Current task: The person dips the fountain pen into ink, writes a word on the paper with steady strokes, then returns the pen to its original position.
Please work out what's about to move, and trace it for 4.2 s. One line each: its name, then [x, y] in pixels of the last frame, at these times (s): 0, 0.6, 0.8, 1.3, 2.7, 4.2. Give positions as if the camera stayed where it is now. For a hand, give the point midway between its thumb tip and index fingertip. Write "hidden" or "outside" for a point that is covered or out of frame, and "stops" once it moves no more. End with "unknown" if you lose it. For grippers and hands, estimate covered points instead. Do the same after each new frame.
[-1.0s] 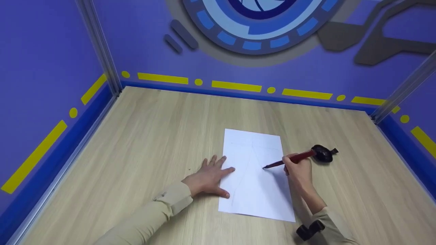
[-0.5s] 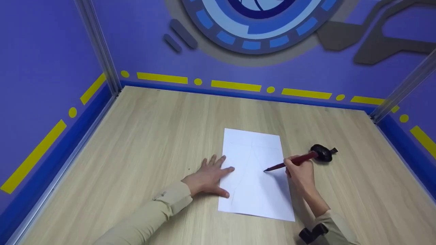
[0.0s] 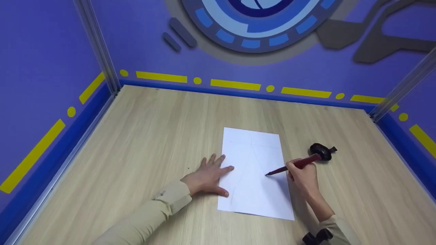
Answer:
dark red fountain pen: [293, 166] [295, 169] [295, 170] [298, 173] [304, 180] [309, 186]
right hand: [290, 168] [292, 171] [293, 172] [295, 176] [301, 182] [307, 189]

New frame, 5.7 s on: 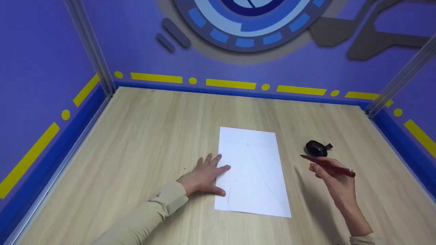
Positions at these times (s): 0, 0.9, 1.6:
dark red fountain pen: [328, 165] [327, 169] [347, 159]
right hand: [317, 165] [331, 170] [346, 159]

